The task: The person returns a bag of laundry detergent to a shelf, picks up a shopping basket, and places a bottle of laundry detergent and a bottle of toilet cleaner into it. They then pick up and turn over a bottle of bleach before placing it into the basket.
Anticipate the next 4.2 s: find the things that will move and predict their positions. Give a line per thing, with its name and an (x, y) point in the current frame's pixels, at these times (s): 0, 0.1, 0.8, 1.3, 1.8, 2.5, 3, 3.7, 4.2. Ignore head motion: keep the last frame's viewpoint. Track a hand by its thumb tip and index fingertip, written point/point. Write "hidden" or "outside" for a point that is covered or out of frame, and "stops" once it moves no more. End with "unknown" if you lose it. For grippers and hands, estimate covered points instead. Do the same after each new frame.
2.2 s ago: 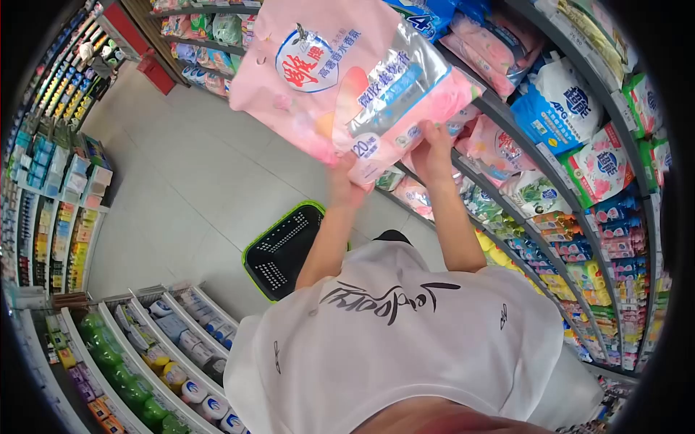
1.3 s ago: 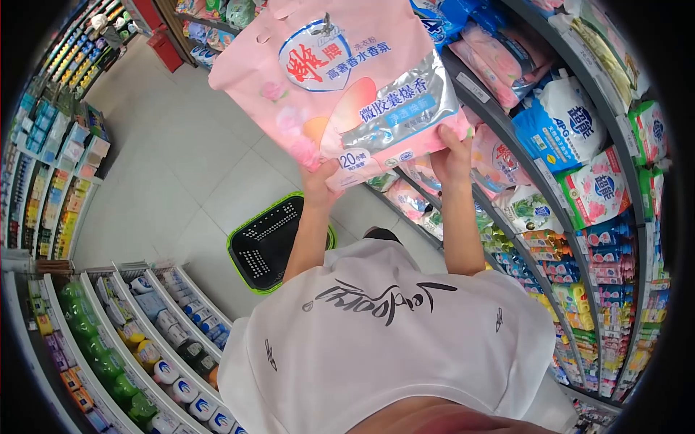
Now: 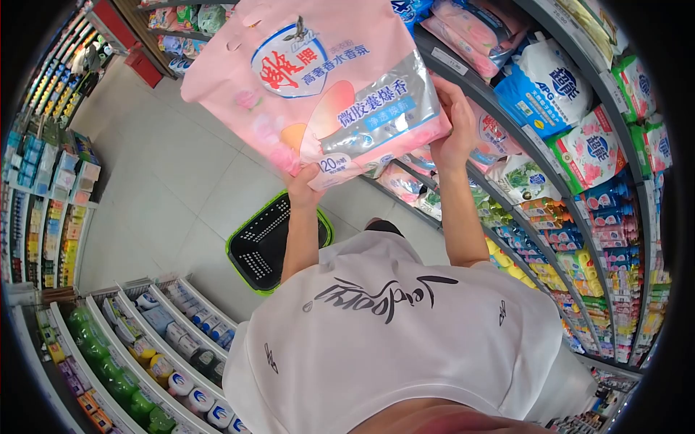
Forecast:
pink laundry detergent bag: (320, 85) (318, 84) (300, 87) (298, 87) (306, 88) (305, 94) (311, 94) (369, 103) (384, 96)
left hand: (310, 167)/(300, 134) (311, 165)/(299, 132) (303, 168)/(292, 134) (295, 166)/(282, 135) (297, 165)/(288, 135) (300, 164)/(289, 133) (306, 164)/(294, 133) (296, 136)/(314, 120) (281, 132)/(316, 114)
right hand: (459, 101)/(430, 78) (453, 103)/(428, 79) (453, 104)/(411, 68) (460, 96)/(408, 69) (474, 87)/(419, 60) (470, 96)/(422, 75) (465, 90)/(427, 72) (410, 149)/(410, 126) (423, 141)/(428, 119)

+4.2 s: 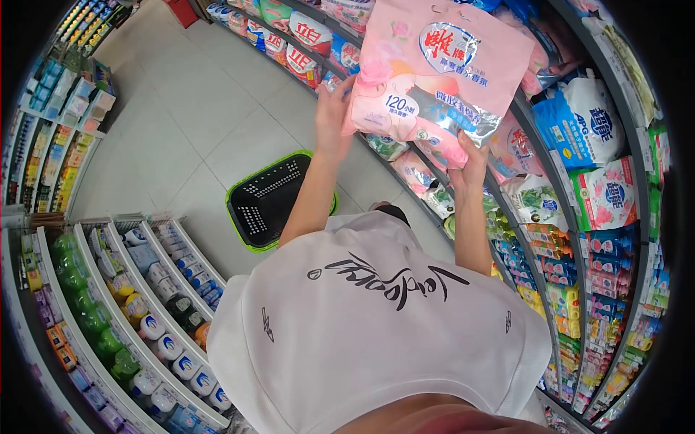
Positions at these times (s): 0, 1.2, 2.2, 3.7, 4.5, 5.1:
pink laundry detergent bag: (434, 78) (434, 67) (423, 68) (412, 182) (481, 93) (531, 46)
left hand: (322, 84)/(359, 77) (302, 97)/(338, 80) (281, 95)/(316, 73) (389, 182)/(387, 188) (431, 141)/(430, 99) (497, 43)/(491, 36)
right hand: (461, 132)/(470, 113) (447, 128)/(461, 104) (439, 136)/(452, 110) (431, 197)/(422, 195) (507, 169)/(508, 134) (535, 84)/(543, 79)

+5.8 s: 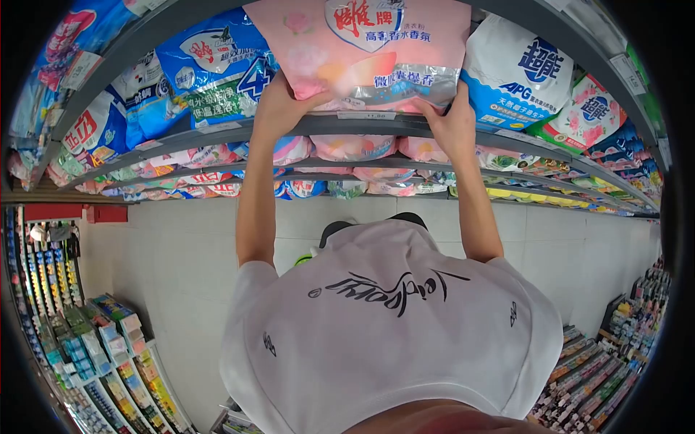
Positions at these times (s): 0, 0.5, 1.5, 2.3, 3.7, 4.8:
pink laundry detergent bag: (367, 52) (371, 51) (366, 46) (358, 80) (363, 65) (363, 65)
black shopping basket with green rim and handle: (305, 260) hidden hidden hidden (324, 304) (353, 247)
left hand: (328, 94)/(307, 69) (319, 63)/(298, 47) (335, 75)/(297, 42) (354, 34)/outside (349, 271)/(341, 274) (379, 281)/(377, 272)
right hand: (419, 101)/(444, 82) (425, 92)/(444, 94) (415, 86)/(452, 61) (370, 34)/outside (408, 289)/(411, 284) (401, 266)/(404, 265)

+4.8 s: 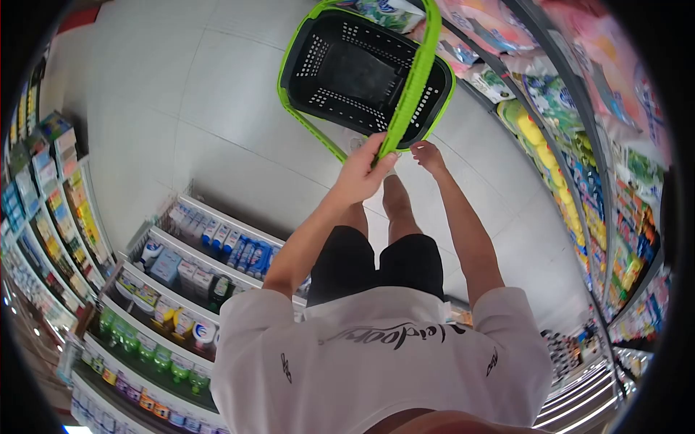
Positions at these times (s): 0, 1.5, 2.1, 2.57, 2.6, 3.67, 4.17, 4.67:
black shopping basket with green rim and handle: (364, 78) (153, 293) (152, 358) (136, 326) (134, 324) (389, 290) (542, 304) (581, 342)
left hand: (393, 157)/(395, 140) (185, 298)/(192, 293) (265, 250)/(286, 226) (308, 224)/(304, 223) (318, 215)/(320, 220) (423, 204)/(421, 210) (522, 229)/(520, 236) (566, 262)/(562, 269)
right hand: (410, 147)/(413, 148) (293, 246)/(296, 237) (268, 241)/(279, 233) (271, 129)/(277, 137) (277, 120)/(282, 129) (475, 269)/(476, 266) (533, 272)/(529, 269) (573, 279)/(571, 275)

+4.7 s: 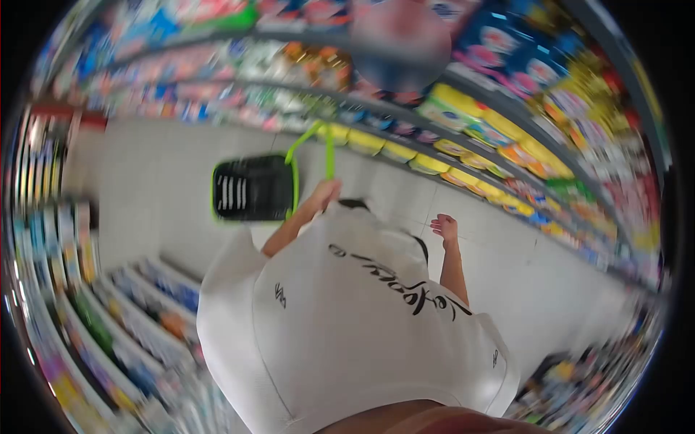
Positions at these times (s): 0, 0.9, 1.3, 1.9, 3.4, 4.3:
black shopping basket with green rim and handle: (255, 190) (487, 231) (508, 225) (499, 221) (386, 217) (386, 217)
left hand: (339, 182)/(334, 189) (478, 219)/(473, 217) (416, 243)/(415, 247) (408, 237)/(406, 239) (352, 86)/(351, 78) outside
right hand: (438, 215)/(436, 214) (465, 194)/(463, 190) (508, 211)/(509, 213) (513, 236)/(515, 240) (442, 240)/(441, 242) (431, 233)/(432, 240)

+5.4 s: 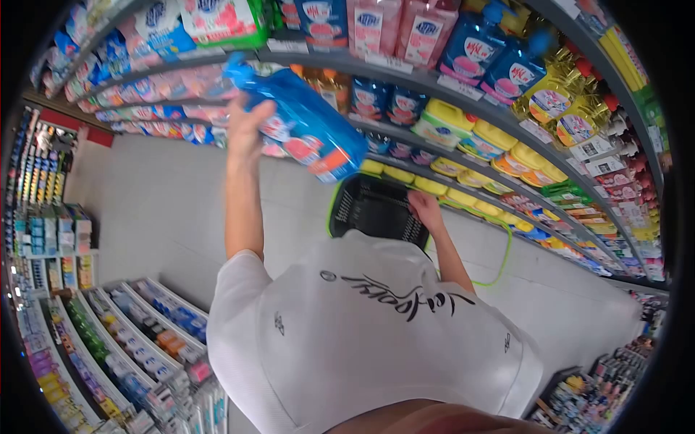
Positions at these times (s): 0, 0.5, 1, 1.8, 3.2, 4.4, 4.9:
blue pump bottle of detergent: (304, 122) (383, 187) (401, 207) (397, 223) (381, 207) (410, 218) (398, 206)
left hand: (272, 102)/(261, 85) (393, 167)/(379, 151) (385, 190)/(390, 175) (375, 217)/(389, 185) (378, 194)/(377, 184) (386, 208)/(406, 197) (377, 190)/(401, 185)
right hand: (411, 196)/(409, 196) (381, 203)/(388, 178) (412, 216)/(404, 203) (424, 220)/(373, 222) (387, 218)/(388, 205) (433, 210)/(385, 219) (418, 202)/(391, 205)

